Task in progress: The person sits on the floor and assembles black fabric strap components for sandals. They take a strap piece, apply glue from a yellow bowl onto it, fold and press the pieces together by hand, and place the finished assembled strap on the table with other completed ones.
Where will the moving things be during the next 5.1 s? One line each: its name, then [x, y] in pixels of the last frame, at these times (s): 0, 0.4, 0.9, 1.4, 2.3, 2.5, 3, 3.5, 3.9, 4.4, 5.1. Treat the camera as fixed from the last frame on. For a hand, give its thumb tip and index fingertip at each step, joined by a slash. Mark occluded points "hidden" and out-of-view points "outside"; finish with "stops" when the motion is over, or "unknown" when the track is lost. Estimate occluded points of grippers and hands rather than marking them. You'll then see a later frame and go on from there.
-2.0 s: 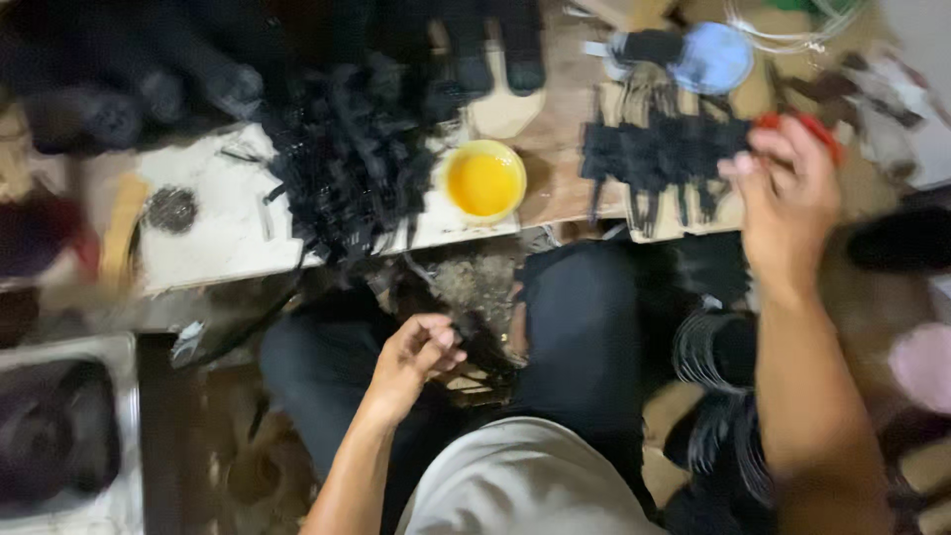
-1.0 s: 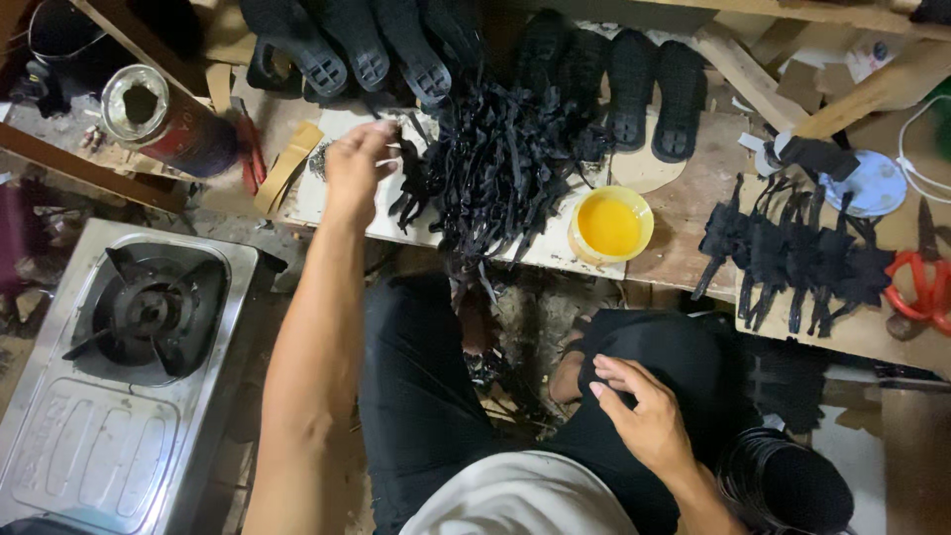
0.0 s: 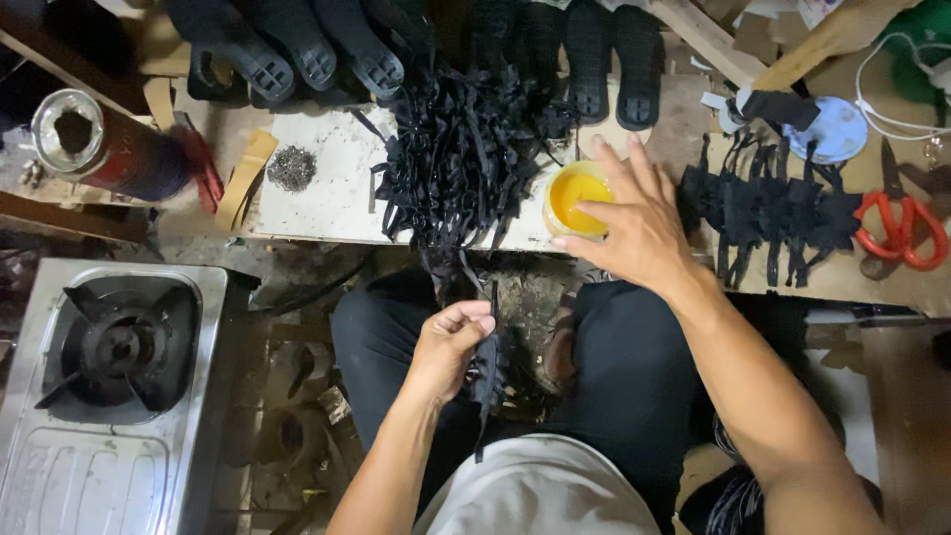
black fabric sandal strap: [487, 372] [490, 371] [505, 372] [518, 379] [542, 365] [553, 326] [507, 284] [508, 268] [510, 271] [556, 300] [683, 203]
left hand: [487, 322]/[491, 310] [494, 320]/[497, 305] [511, 324]/[522, 304] [521, 331]/[533, 306] [519, 321]/[512, 287] [547, 357]/[552, 346] [517, 318]/[516, 326] [519, 302]/[515, 313] [519, 304]/[522, 311] [553, 340]/[556, 345] [517, 324]/[521, 317]
right hand: [567, 250]/[580, 210] [582, 245]/[595, 210] [586, 297]/[585, 279] [554, 326]/[530, 315] [539, 344]/[560, 272] [557, 312]/[594, 242] [581, 246]/[598, 230] [563, 340]/[527, 329] [559, 346]/[534, 342] [568, 323]/[575, 278] [697, 228]/[727, 189]

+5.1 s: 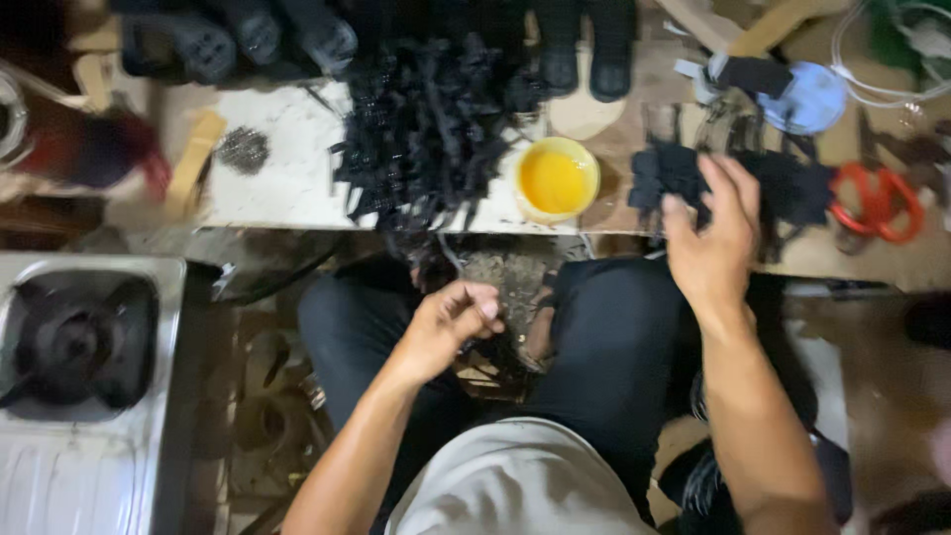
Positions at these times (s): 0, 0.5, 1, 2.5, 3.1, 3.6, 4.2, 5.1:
black fabric sandal strap: hidden [364, 159] [310, 126] [527, 351] [489, 362] [483, 357] [490, 372] [519, 298]
left hand: [493, 306]/[498, 298] [353, 123]/[344, 120] [283, 94]/[285, 102] [507, 326]/[454, 244] [492, 315]/[496, 302] [484, 306]/[497, 285] [490, 319]/[505, 288] [522, 346]/[527, 339]
right hand: [674, 203]/[704, 162] [640, 270]/[648, 240] [609, 282]/[609, 253] [490, 313]/[483, 252] [535, 222]/[553, 184] [555, 262]/[555, 250] [529, 298]/[501, 289] [526, 289]/[548, 219]

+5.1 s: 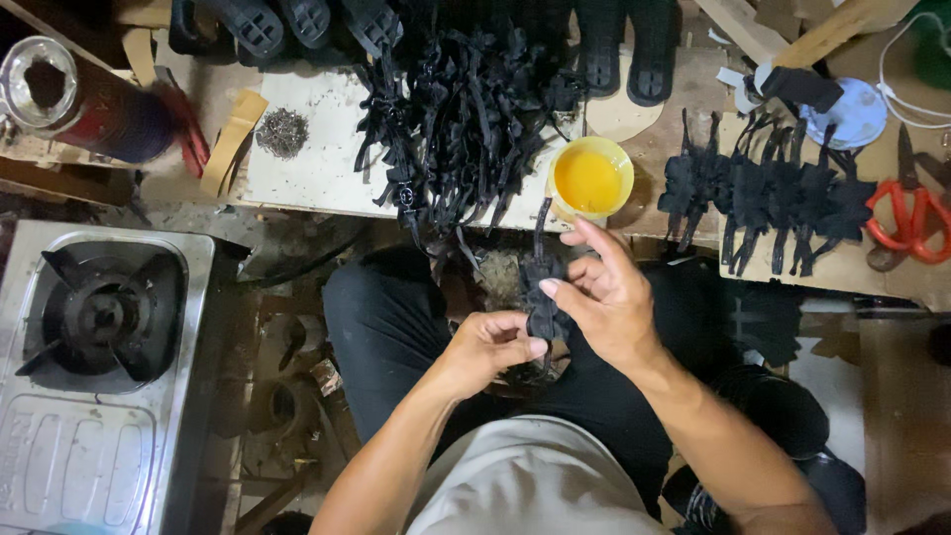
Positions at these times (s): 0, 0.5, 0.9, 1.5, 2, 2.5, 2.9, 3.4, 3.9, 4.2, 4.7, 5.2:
black fabric sandal strap: [542, 297] [491, 253] [482, 244] [489, 245] [502, 236] [484, 234] [564, 275] [759, 184] [741, 191] [741, 191] [741, 191] hidden
black fabric sandal strap: hidden hidden hidden hidden hidden hidden hidden hidden [381, 119] [366, 97] [485, 251] [527, 286]
left hand: [541, 346]/[545, 339] [508, 288]/[512, 292] [493, 282]/[501, 288] [499, 277]/[502, 288] [507, 276]/[512, 280] [493, 270]/[499, 271] [545, 323]/[552, 324] [524, 317]/[533, 308] [366, 125]/[351, 109] [355, 103]/[358, 106] [483, 266]/[488, 267] [499, 296]/[515, 281]
right hand: [550, 288]/[578, 220] [527, 326]/[536, 272] [539, 315]/[543, 269] [569, 254]/[579, 244] [556, 321]/[529, 307] [561, 314]/[547, 307] [571, 293]/[598, 242] [742, 198]/[794, 152] [684, 269]/[696, 245] [685, 281]/[695, 255] [540, 287]/[569, 226] [544, 286]/[567, 229]

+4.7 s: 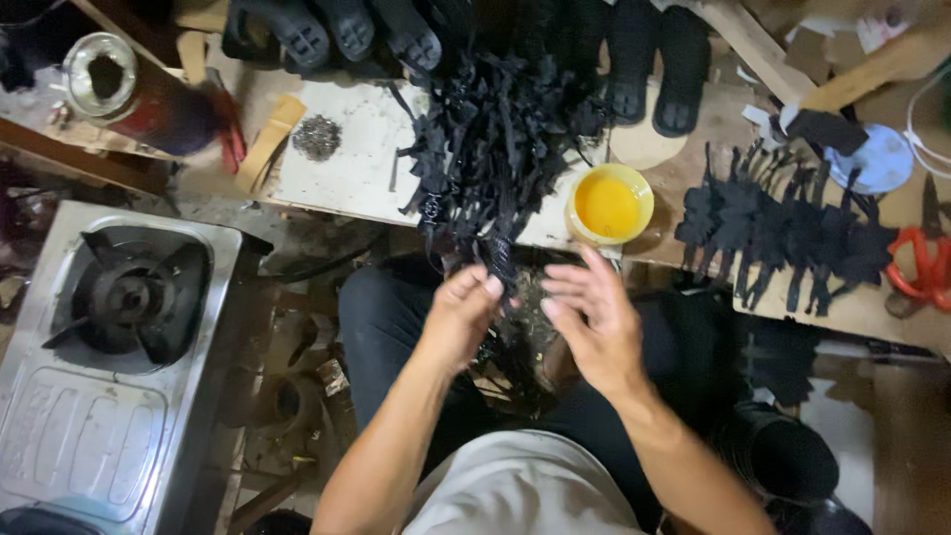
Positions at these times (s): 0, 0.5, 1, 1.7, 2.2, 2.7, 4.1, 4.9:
black fabric sandal strap: [501, 267] [539, 306] [520, 326] [511, 352] [527, 377] [526, 383] [504, 282] [520, 263]
left hand: [498, 282]/[502, 283] [511, 313]/[528, 299] [504, 286]/[510, 282] [506, 314]/[511, 303] [522, 318]/[530, 303] [524, 334]/[538, 311] [512, 302]/[511, 304] [522, 287]/[522, 290]
right hand: [553, 307]/[587, 250] [557, 306]/[584, 252] [541, 334]/[552, 265] [599, 246]/[619, 235] [558, 323]/[538, 298] [571, 310]/[548, 299] [583, 259]/[607, 217] [562, 336]/[541, 317]

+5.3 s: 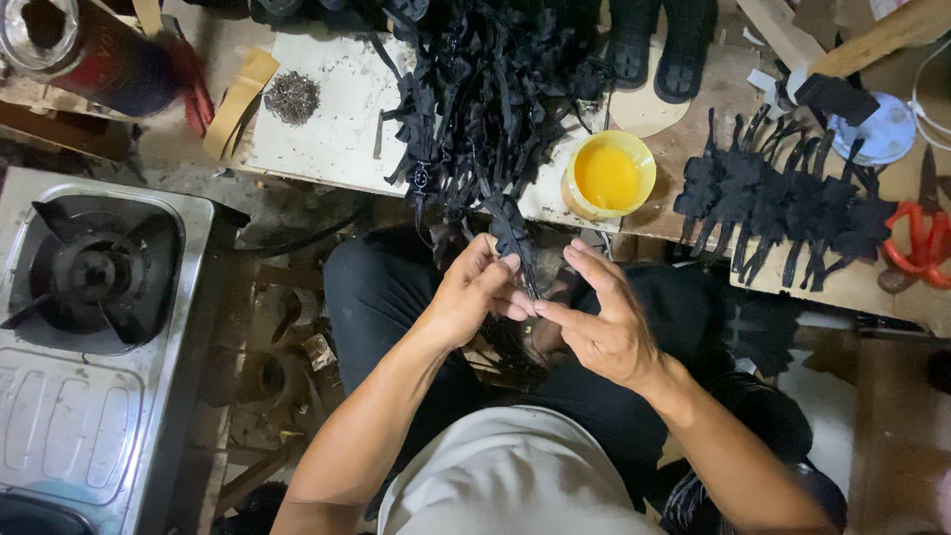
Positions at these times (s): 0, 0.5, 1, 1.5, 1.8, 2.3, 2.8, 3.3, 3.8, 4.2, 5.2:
black fabric sandal strap: [508, 227] [500, 228] [543, 268] [767, 222] [828, 219] hidden hidden hidden hidden hidden hidden
black fabric sandal strap: hidden hidden hidden hidden hidden hidden [423, 167] [414, 164] [417, 129] [426, 137] [537, 337]
left hand: [511, 256]/[513, 258] [506, 255]/[507, 252] [536, 292]/[541, 286] [548, 335]/[542, 332] [507, 389]/[505, 385] [505, 368]/[509, 364] [429, 135]/[416, 129] [404, 122]/[400, 128] [418, 28]/[411, 37] [395, 82]/[393, 79] [541, 309]/[549, 298]
right hand: [567, 314]/[542, 305] [562, 310]/[543, 306] [570, 299]/[577, 267] [760, 236]/[824, 194] [808, 228]/[890, 191] [762, 269]/[807, 242] [696, 278]/[716, 246] [662, 286]/[677, 253] [637, 303]/[649, 267] [590, 293]/[597, 256] [566, 262]/[566, 225]

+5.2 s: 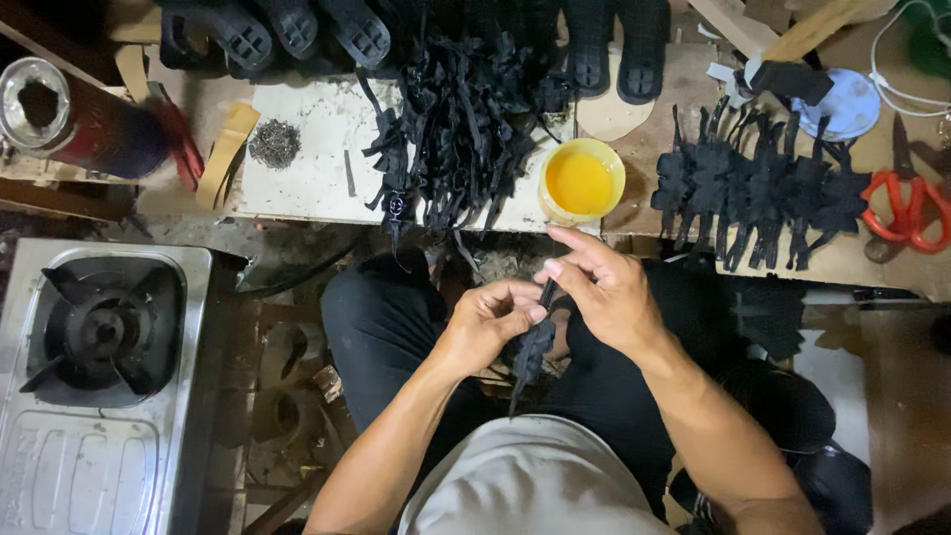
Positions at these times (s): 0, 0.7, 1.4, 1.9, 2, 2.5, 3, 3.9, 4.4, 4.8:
black fabric sandal strap: [535, 345] [503, 346] [511, 355] [506, 373] [505, 374] [520, 319] [537, 288] [506, 237] [512, 234] [522, 233]
left hand: [536, 316]/[543, 304] [509, 297]/[520, 283] [518, 306]/[532, 280] [515, 327]/[535, 285] [512, 331]/[532, 291] [509, 295]/[511, 262] [536, 333]/[539, 334] [515, 281]/[511, 294] [519, 282]/[517, 292] [527, 281]/[520, 294]
right hand: [554, 267]/[550, 231] [569, 230]/[586, 184] [551, 301]/[528, 280] [565, 286]/[535, 276] [572, 284]/[544, 272] [532, 337]/[538, 269] [545, 286]/[566, 217] [548, 332]/[522, 314] [566, 321]/[537, 311] [561, 320]/[528, 307]

